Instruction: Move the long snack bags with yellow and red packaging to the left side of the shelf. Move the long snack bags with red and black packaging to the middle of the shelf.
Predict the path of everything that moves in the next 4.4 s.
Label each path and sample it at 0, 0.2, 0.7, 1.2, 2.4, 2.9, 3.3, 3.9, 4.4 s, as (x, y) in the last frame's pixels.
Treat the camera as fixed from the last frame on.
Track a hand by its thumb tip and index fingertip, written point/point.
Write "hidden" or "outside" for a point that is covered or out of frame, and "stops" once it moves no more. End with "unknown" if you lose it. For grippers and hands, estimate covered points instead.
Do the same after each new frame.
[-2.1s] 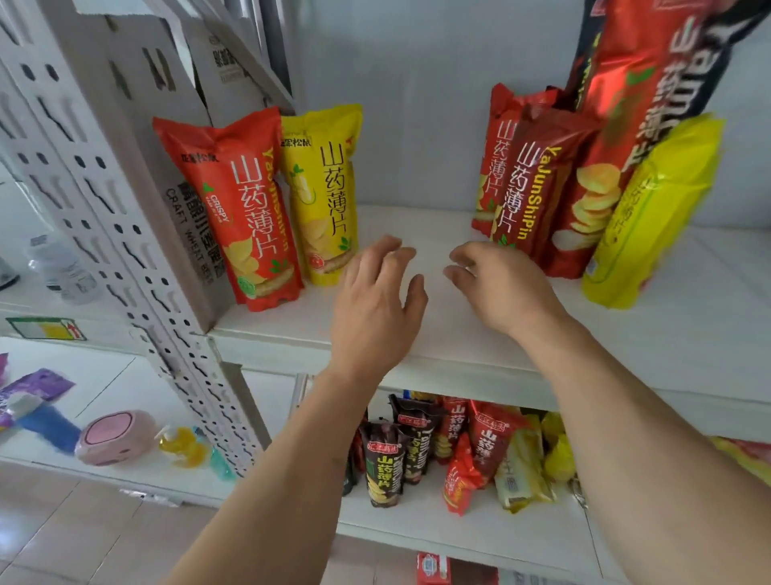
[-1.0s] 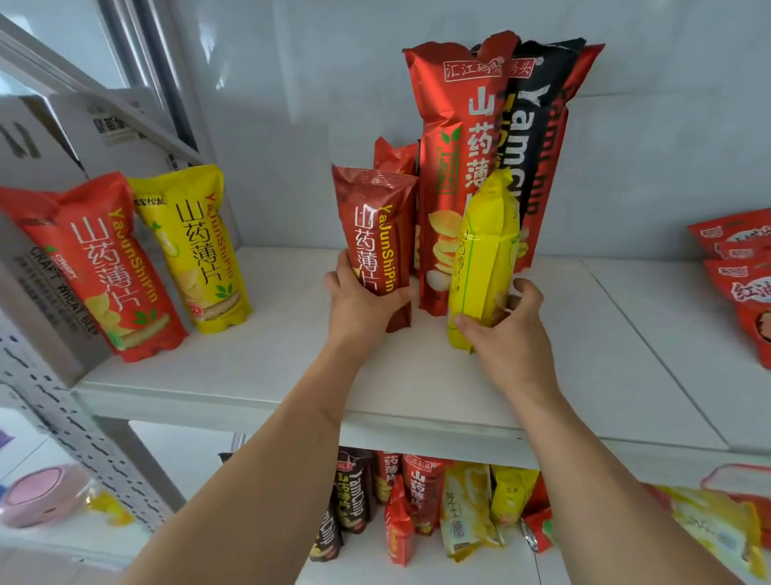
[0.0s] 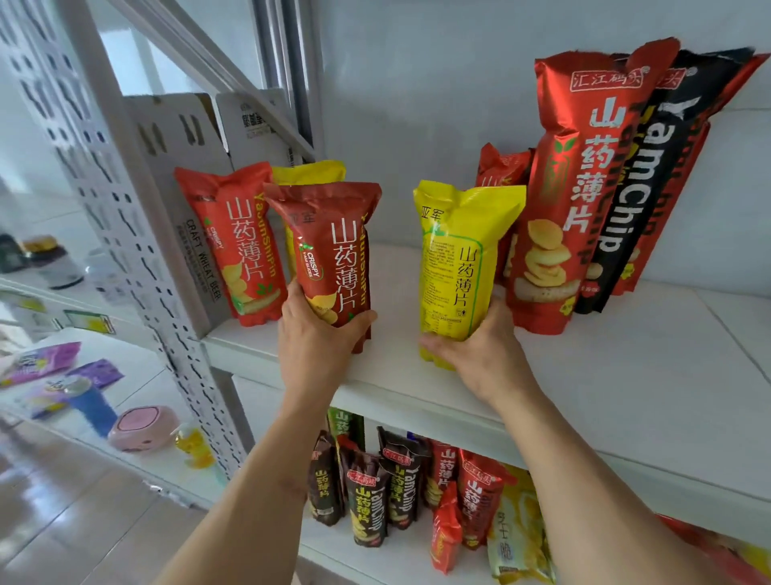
small brown yam chip bag: (331, 259) (292, 263) (248, 253) (243, 244) (242, 256) stops
small yellow yam chip bag: (460, 268) (399, 263) (339, 251) (326, 242) stops
small red yam chip bag: (500, 171) (500, 171) (500, 171) (500, 171) (500, 171) (493, 204) (479, 207) (431, 204) (430, 208)
left hand: (374, 312)/(300, 277) (333, 316)/(256, 278) (296, 301)/(219, 275) (289, 295)/(216, 271) (461, 239)/(440, 231) (492, 209)/(466, 209) (501, 225)/(472, 211) (456, 231)/(414, 213) (454, 233)/(412, 215)
right hand: (415, 339)/(466, 292) (371, 329)/(417, 285) (323, 309)/(355, 277) (310, 295)/(334, 266) (508, 276)/(515, 259) (483, 229)/(505, 220) (473, 217)/(513, 217) (497, 227)/(548, 253) (495, 244)/(545, 260)

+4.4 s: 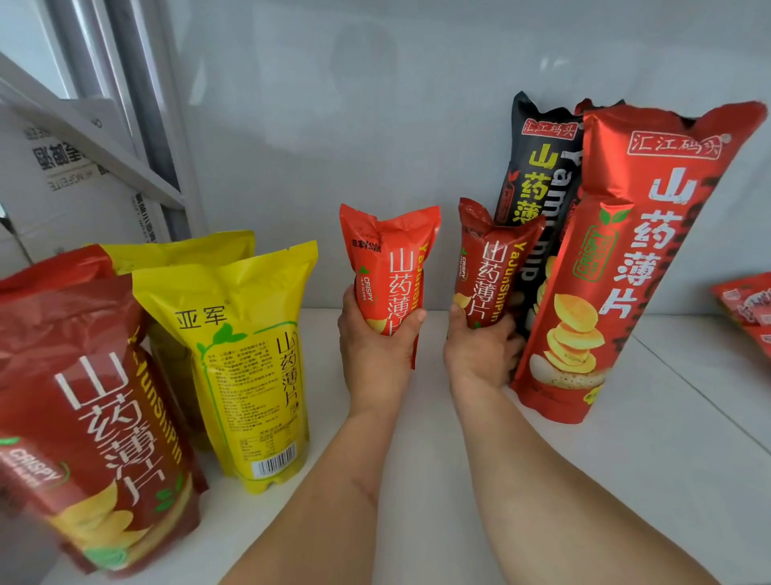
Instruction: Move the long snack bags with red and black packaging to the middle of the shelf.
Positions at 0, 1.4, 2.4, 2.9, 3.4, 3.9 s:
small red yam chip bag: (389, 277) (258, 430) (582, 451) stops
small brown yam chip bag: (492, 268) (344, 349) (344, 356) stops
tall red YamChip bag: (626, 259) (626, 259) (611, 259) (673, 262) (734, 263) (738, 261)
tall black YamChip bag: (654, 221) (654, 221) (654, 221) (639, 232) (626, 240) (598, 235)
left hand: (422, 306)/(355, 282) (327, 466)/(170, 463) (621, 360)/(554, 316) (657, 389)/(572, 320) (620, 306)/(553, 282) (579, 309)/(550, 285)
right hand: (457, 305)/(508, 315) (347, 431)/(352, 369) (658, 298)/(648, 293) (658, 337)/(643, 296) (703, 344)/(694, 289) (693, 354)/(692, 304)

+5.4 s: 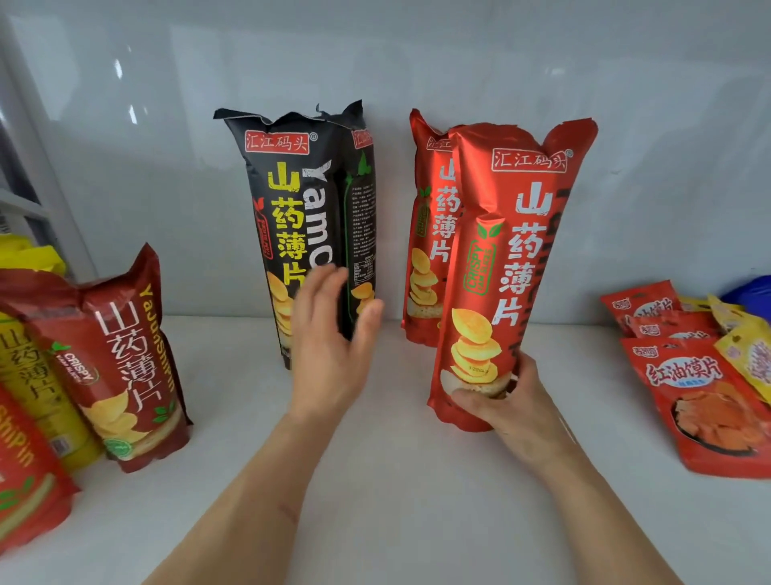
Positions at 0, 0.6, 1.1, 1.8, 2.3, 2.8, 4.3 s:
tall red YamChip bag: (500, 275) (483, 260) (463, 244) (466, 244) (449, 232) stops
tall black YamChip bag: (293, 235) (293, 235) (293, 235) (293, 235) (293, 235) (300, 243) (388, 276)
tall black YamChip bag: (359, 223) (359, 223) (359, 223) (359, 223) (359, 223) (359, 223) (325, 235)
left hand: (371, 300)/(338, 273) (483, 297)/(457, 266) (461, 291)/(428, 260) (465, 298)/(436, 272) (324, 305)/(329, 306) (253, 280)/(288, 278) (345, 278)/(303, 256)
right hand: (453, 391)/(492, 344) (436, 374)/(473, 333) (427, 354)/(456, 318) (430, 361)/(454, 321) (404, 379)/(425, 353) (283, 330)/(327, 288) (357, 380)/(399, 333)

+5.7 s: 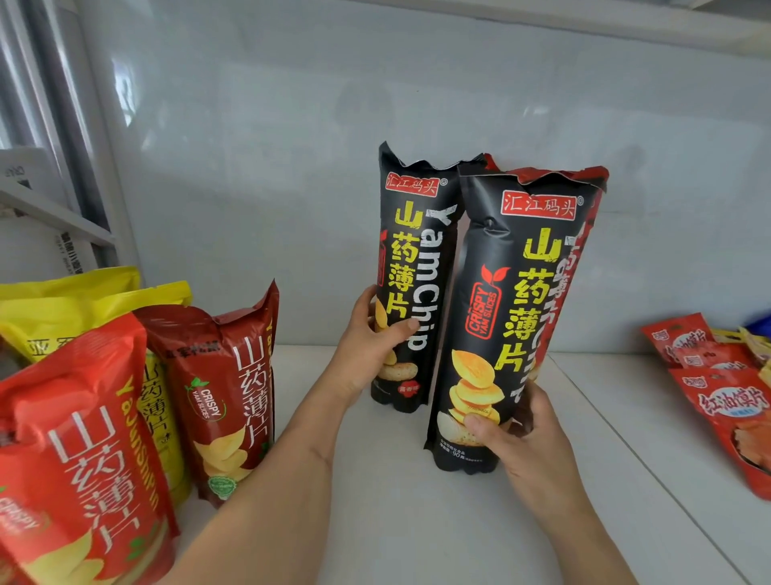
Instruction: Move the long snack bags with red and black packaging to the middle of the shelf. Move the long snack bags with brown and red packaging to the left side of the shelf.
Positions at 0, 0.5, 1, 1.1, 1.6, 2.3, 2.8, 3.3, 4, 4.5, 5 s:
small brown yam chip bag: (225, 392) (225, 392) (225, 392) (225, 392) (225, 392) (225, 392) (225, 392) (225, 392) (225, 392) (225, 392) (241, 388)
tall black YamChip bag: (506, 316) (500, 319) (469, 316) (463, 316) (439, 303) (439, 285) (436, 281) (442, 284) stops
tall black YamChip bag: (416, 277) (408, 277) (395, 269) (393, 269) (394, 256) stops
left hand: (419, 320)/(388, 286) (415, 326)/(380, 301) (404, 318)/(392, 296) (398, 313)/(388, 297) (418, 346)/(381, 291) (429, 321)/(396, 282) (429, 318)/(390, 289) (405, 367)/(378, 349) (293, 504)/(280, 481) outside/(40, 548) outside
right hand: (466, 423)/(495, 377) (464, 420)/(494, 373) (434, 420)/(467, 367) (432, 421)/(463, 367) (410, 413)/(443, 362) (414, 378)/(437, 337) (415, 375)/(437, 337) (428, 413)/(452, 379) (332, 489)/(333, 448) (200, 478)/(279, 404) (190, 471)/(237, 421)

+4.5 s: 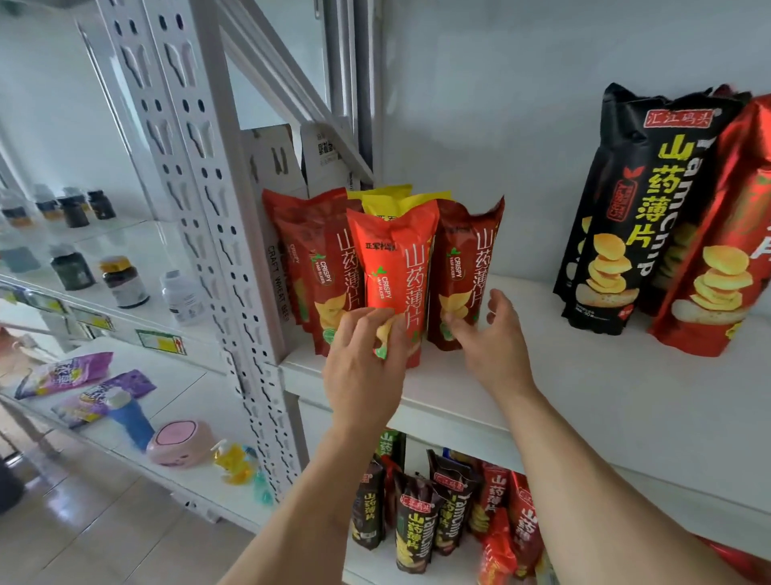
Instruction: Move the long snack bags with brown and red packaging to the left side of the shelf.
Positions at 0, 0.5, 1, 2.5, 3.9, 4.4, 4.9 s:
small brown yam chip bag: (326, 277) (330, 272) (321, 275) (526, 296) (533, 228) (532, 202) (536, 197)
small brown yam chip bag: (464, 273) (464, 270) (484, 284) (598, 330) (562, 304) (540, 268) (543, 259)
left hand: (398, 317)/(388, 311) (344, 303)/(300, 289) (335, 299)/(305, 289) (545, 321)/(499, 297) (579, 321)/(517, 269) (557, 274)/(515, 243) (552, 265)/(515, 241)
right hand: (447, 310)/(490, 286) (431, 315)/(461, 291) (451, 333)/(474, 310) (553, 386)/(605, 340) (537, 364)/(554, 324) (515, 323)/(537, 292) (521, 311)/(548, 305)

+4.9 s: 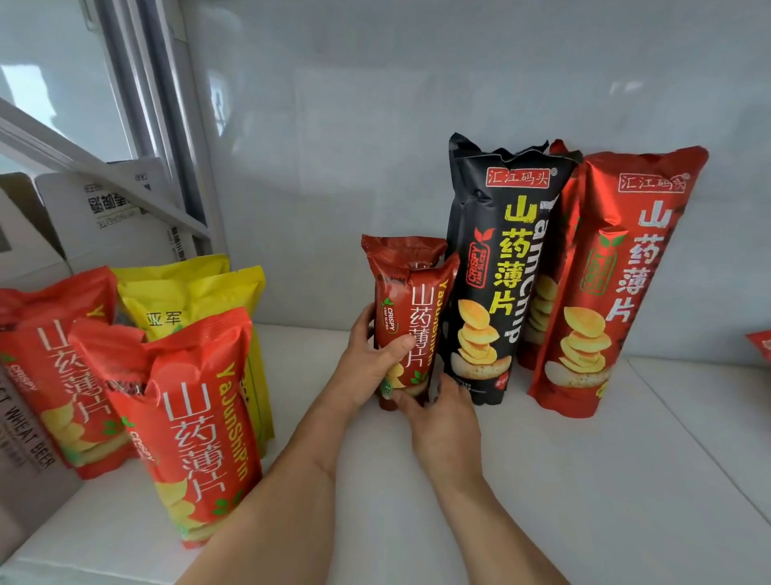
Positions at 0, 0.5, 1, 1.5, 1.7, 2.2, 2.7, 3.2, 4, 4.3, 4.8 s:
small red yam chip bag: (60, 374) (60, 374) (60, 374) (60, 374) (60, 374) (60, 374) (60, 374) (72, 358) (78, 378) (133, 401) (317, 385)
small red yam chip bag: (187, 428) (187, 428) (187, 428) (187, 428) (187, 428) (187, 428) (187, 428) (193, 411) (230, 432) (296, 456) (414, 477)
small brown yam chip bag: (410, 328) (410, 319) (412, 306) (413, 314) stops
left hand: (417, 339)/(383, 303) (421, 331)/(390, 303) (420, 326)/(392, 302) (407, 338)/(376, 316) (397, 361)/(365, 336) (341, 474)/(323, 438) (98, 507)/(112, 494) (101, 412)/(10, 405) (79, 411)/(41, 401) (128, 456)/(87, 410) (312, 420)/(287, 382)
right hand: (393, 393)/(425, 377) (401, 378)/(420, 370) (402, 362)/(425, 357) (406, 381)/(436, 357) (414, 403)/(438, 376) (375, 492)/(377, 459) (170, 524)/(261, 425) (144, 507)/(258, 421) (182, 518)/(251, 457) (249, 554)/(321, 468) (355, 572)/(425, 476)

